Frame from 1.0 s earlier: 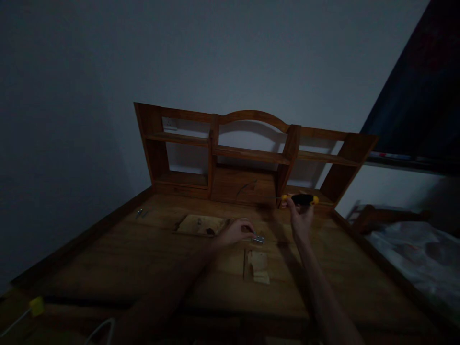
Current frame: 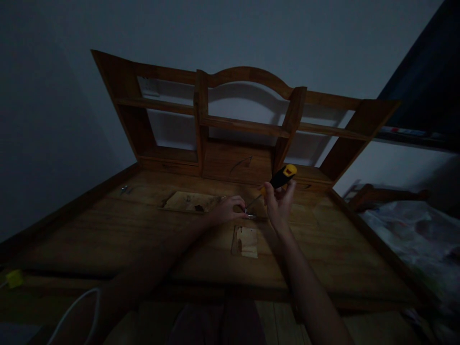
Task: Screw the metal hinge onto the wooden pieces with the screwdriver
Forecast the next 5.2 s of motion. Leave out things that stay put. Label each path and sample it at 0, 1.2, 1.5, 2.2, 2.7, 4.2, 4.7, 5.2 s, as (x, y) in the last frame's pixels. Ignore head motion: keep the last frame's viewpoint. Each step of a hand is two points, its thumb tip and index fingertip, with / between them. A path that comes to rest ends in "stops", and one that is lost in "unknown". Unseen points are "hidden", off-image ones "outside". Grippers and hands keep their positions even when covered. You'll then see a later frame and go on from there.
yellow and black screwdriver: (270, 187) (259, 181) (253, 176) (252, 179) stops
right hand: (267, 185)/(277, 181) (254, 179)/(273, 154) (250, 171)/(252, 155) (250, 168)/(248, 159) (257, 166)/(249, 155) (251, 165)/(258, 160) (255, 173)/(244, 156) (251, 169)/(251, 153)

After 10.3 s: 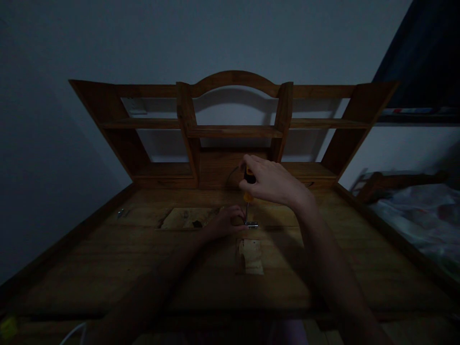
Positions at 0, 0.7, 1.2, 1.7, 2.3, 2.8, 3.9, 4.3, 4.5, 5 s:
right hand: (243, 178)/(244, 171) (245, 179)/(239, 172) (250, 181)/(240, 169) (247, 182)/(241, 170) (248, 184)/(235, 165) (243, 183)/(241, 169) (241, 180)/(244, 171) (242, 184)/(239, 174) (241, 182)/(242, 171) (242, 180)/(237, 163)

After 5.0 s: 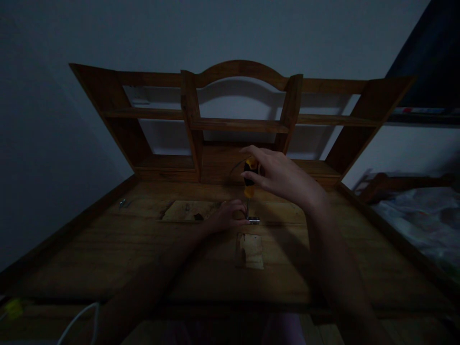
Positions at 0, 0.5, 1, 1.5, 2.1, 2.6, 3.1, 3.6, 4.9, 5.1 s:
right hand: (246, 175)/(242, 157) (249, 172)/(241, 154) (245, 170)/(249, 163) (245, 172)/(248, 166) (248, 173)/(245, 167) (248, 176)/(245, 166) (247, 174)/(252, 165) (247, 171)/(258, 167) (251, 175)/(252, 166) (248, 173)/(252, 165)

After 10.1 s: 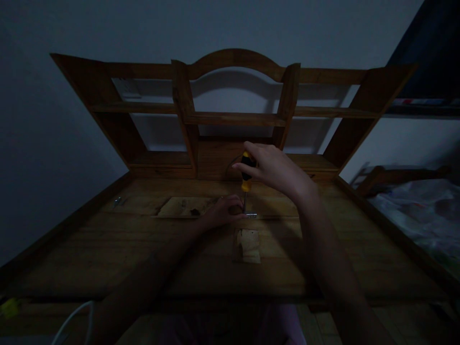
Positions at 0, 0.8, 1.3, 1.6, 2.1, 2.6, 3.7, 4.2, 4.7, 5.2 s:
right hand: (239, 167)/(243, 159) (239, 165)/(245, 155) (239, 164)/(245, 156) (244, 164)/(241, 152) (235, 164)/(243, 157) (238, 167)/(238, 156) (243, 168)/(239, 147) (240, 166)/(247, 153) (247, 169)/(242, 159) (243, 169)/(243, 159)

